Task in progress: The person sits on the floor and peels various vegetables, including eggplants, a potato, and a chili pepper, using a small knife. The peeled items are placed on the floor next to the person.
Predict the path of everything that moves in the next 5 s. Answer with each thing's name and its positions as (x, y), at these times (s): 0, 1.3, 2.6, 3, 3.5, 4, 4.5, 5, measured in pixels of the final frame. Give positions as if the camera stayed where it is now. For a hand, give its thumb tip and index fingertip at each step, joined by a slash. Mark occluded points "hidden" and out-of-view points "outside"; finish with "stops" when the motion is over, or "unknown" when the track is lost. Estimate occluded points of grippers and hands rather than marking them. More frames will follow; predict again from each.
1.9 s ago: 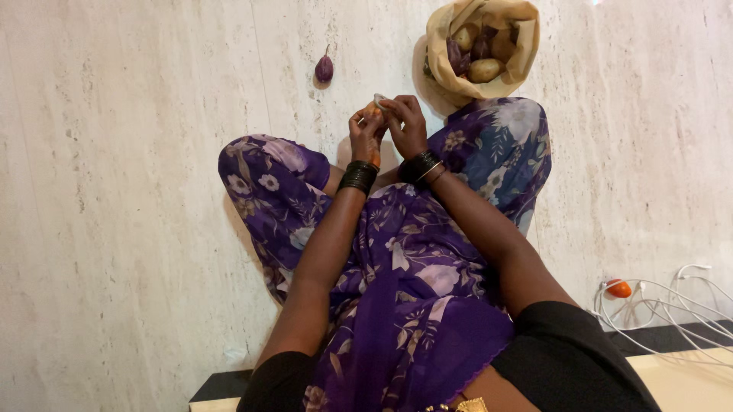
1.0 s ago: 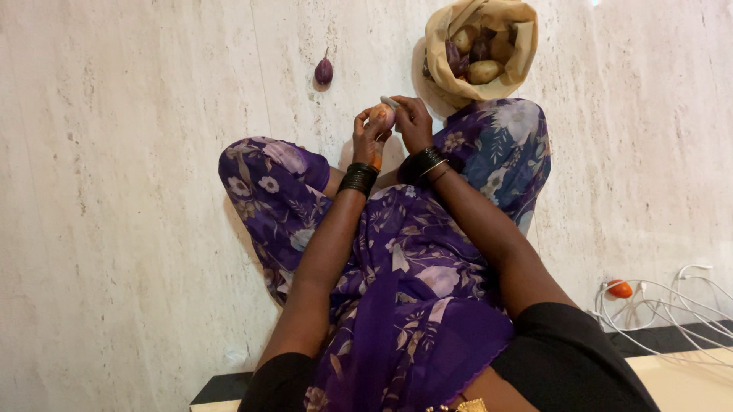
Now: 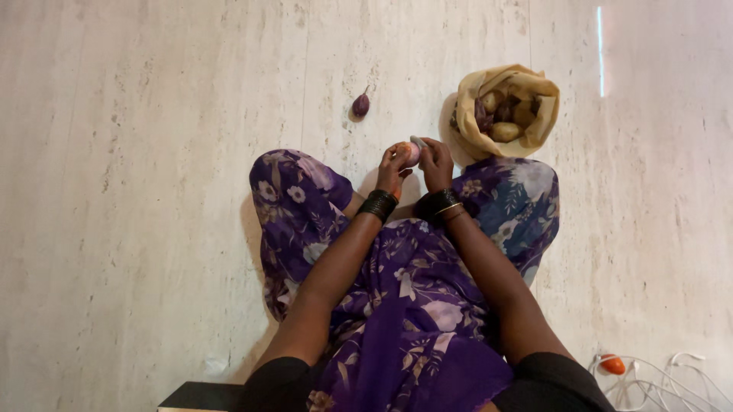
pinkish onion: (408, 153) (402, 160) (399, 103) stops
small purple eggplant with long stem: (481, 113) (481, 113) hidden hidden (483, 131) (402, 167) (405, 163) (399, 166)
small grey-white wiping cloth: (417, 144) hidden hidden hidden hidden hidden (418, 161) (401, 156)
left hand: (405, 151)/(403, 146) (404, 156)/(386, 149) (395, 164)/(394, 162) (395, 164)/(397, 164) (397, 166)/(400, 165) (391, 154)/(405, 159) (393, 155)/(405, 157) (387, 155)/(400, 154)
right hand: (423, 147)/(421, 139) (395, 164)/(397, 147) (479, 94)/(479, 86) (451, 128)/(463, 120) (496, 118)/(508, 122) (416, 158)/(408, 159) (417, 165)/(419, 151) (408, 166)/(403, 154)

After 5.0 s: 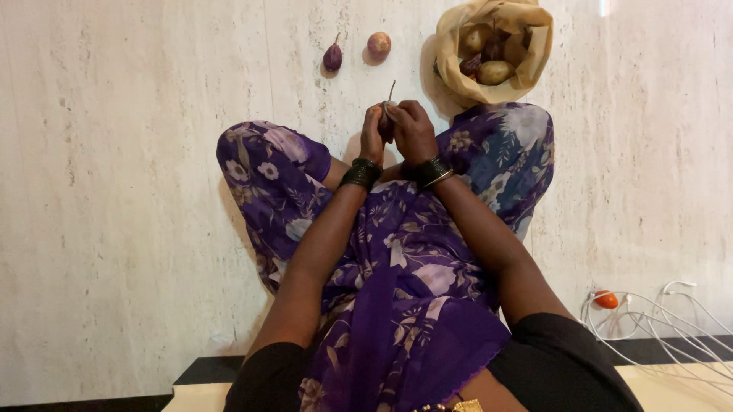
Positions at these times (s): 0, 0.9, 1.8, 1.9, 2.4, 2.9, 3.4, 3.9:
small grey-white wiping cloth: (388, 109) (381, 120) (423, 98) (424, 101) (388, 117) (385, 121) (378, 131) (396, 109)
left hand: (374, 109)/(388, 105) (358, 107)/(378, 100) (363, 104)/(380, 109) (365, 102)/(382, 110) (369, 106)/(381, 110) (371, 108)/(381, 108) (363, 106)/(374, 107) (364, 99)/(383, 116)
right hand: (397, 120)/(390, 106) (384, 136)/(375, 124) (424, 101)/(425, 93) (424, 102)/(427, 96) (392, 126)/(388, 115) (385, 132)/(383, 122) (380, 141)/(377, 131) (400, 118)/(398, 105)

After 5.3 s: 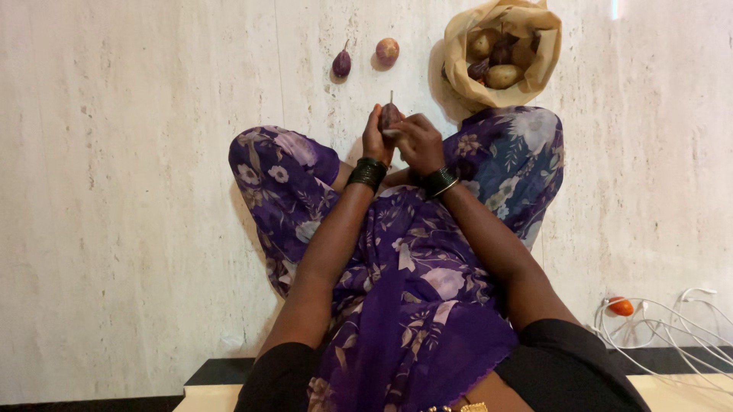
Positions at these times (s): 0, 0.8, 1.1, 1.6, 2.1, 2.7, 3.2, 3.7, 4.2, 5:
small grey-white wiping cloth: (391, 133) (399, 112) (400, 112) (400, 113) (401, 114) (405, 112) (392, 122) (392, 122) (384, 126) (395, 113)
left hand: (375, 107)/(392, 112) (379, 107)/(393, 115) (375, 114)/(387, 114) (369, 110)/(368, 127) (380, 108)/(394, 114) (379, 108)/(390, 112) (369, 108)/(384, 110) (372, 110)/(386, 113) (359, 109)/(378, 110) (378, 106)/(389, 110)
right hand: (398, 137)/(392, 127) (408, 125)/(399, 108) (401, 133)/(392, 121) (385, 148)/(380, 138) (406, 124)/(402, 111) (409, 117)/(406, 107) (396, 134)/(392, 119) (396, 132)/(392, 119) (390, 145)/(378, 136) (405, 125)/(396, 106)

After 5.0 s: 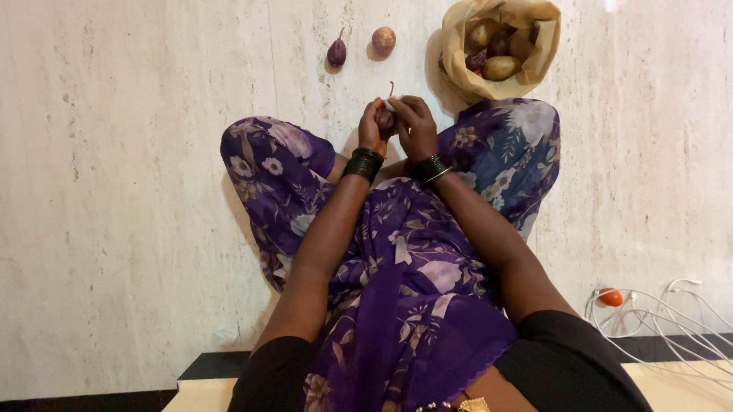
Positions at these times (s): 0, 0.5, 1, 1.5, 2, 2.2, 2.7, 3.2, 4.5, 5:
small purple eggplant with long stem: (386, 117) (375, 115) (383, 115) (385, 119) (376, 115) (377, 115) (390, 114) (386, 113) (375, 111) (372, 110)
left hand: (373, 98)/(385, 102) (365, 100)/(369, 116) (373, 103)/(385, 102) (377, 105)/(390, 105) (368, 108)/(374, 111) (369, 103)/(376, 107) (381, 99)/(390, 107) (373, 99)/(391, 102) (362, 101)/(378, 98) (358, 95)/(368, 100)
right hand: (401, 118)/(392, 98) (390, 127)/(380, 116) (399, 117)/(393, 106) (401, 118)/(394, 107) (388, 130)/(380, 118) (388, 128)/(380, 117) (409, 109)/(402, 95) (407, 112)/(401, 99) (387, 126)/(377, 111) (391, 123)/(378, 108)

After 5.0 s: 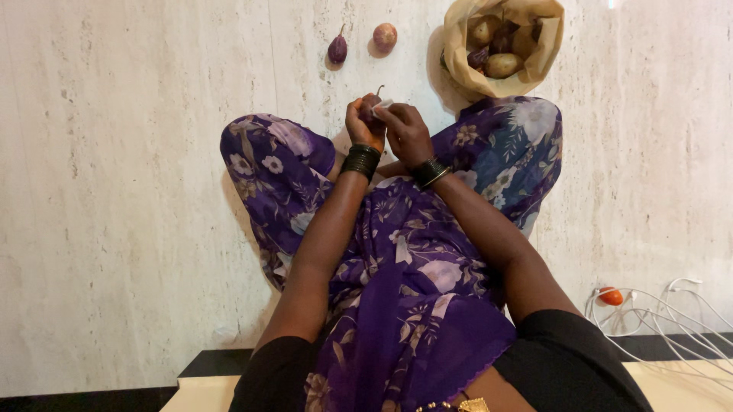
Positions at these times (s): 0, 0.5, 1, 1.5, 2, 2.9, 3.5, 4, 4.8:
small purple eggplant with long stem: (371, 110) (374, 109) (383, 113) (387, 114) (392, 115) (391, 109) (400, 111) (396, 107) (386, 103)
small grey-white wiping cloth: (381, 108) (384, 106) (395, 101) (421, 90) (410, 90) (407, 93) (412, 92) (405, 90) (390, 96)
left hand: (357, 94)/(368, 99) (360, 100)/(371, 98) (372, 101)/(389, 97) (377, 101)/(395, 100) (382, 101)/(399, 100) (384, 98)/(395, 96) (394, 97)/(406, 99) (388, 87)/(400, 97) (373, 88)/(385, 88)
right hand: (391, 123)/(378, 108) (392, 122)/(383, 106) (404, 115)/(394, 94) (426, 98)/(427, 83) (413, 99)/(409, 85) (414, 103)/(412, 88) (413, 92)/(412, 83) (408, 97)/(404, 85) (397, 111)/(392, 95)

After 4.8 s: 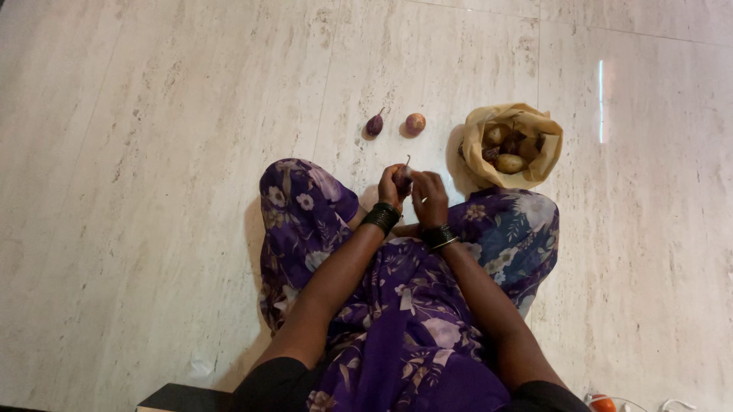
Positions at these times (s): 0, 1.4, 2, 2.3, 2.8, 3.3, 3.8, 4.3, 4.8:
small purple eggplant with long stem: (403, 180) (404, 180) (395, 180) (401, 185) (396, 186) (400, 189) (405, 190) (405, 191) (393, 194)
small grey-white wiping cloth: (411, 173) (417, 173) (403, 175) (415, 177) (408, 178) (412, 179) (418, 177) (416, 179) (399, 183)
left hand: (394, 166)/(404, 168) (397, 165)/(405, 172) (386, 171)/(396, 170) (393, 173)/(404, 174) (387, 170)/(401, 167) (395, 177)/(407, 174) (400, 177)/(413, 173) (389, 169)/(412, 178) (373, 168)/(395, 171)
right hand: (415, 186)/(414, 172) (418, 182)/(422, 167) (409, 194)/(404, 176) (416, 188)/(415, 172) (414, 196)/(410, 181) (418, 193)/(415, 182) (423, 192)/(420, 178) (419, 192)/(417, 180) (400, 201)/(396, 187)

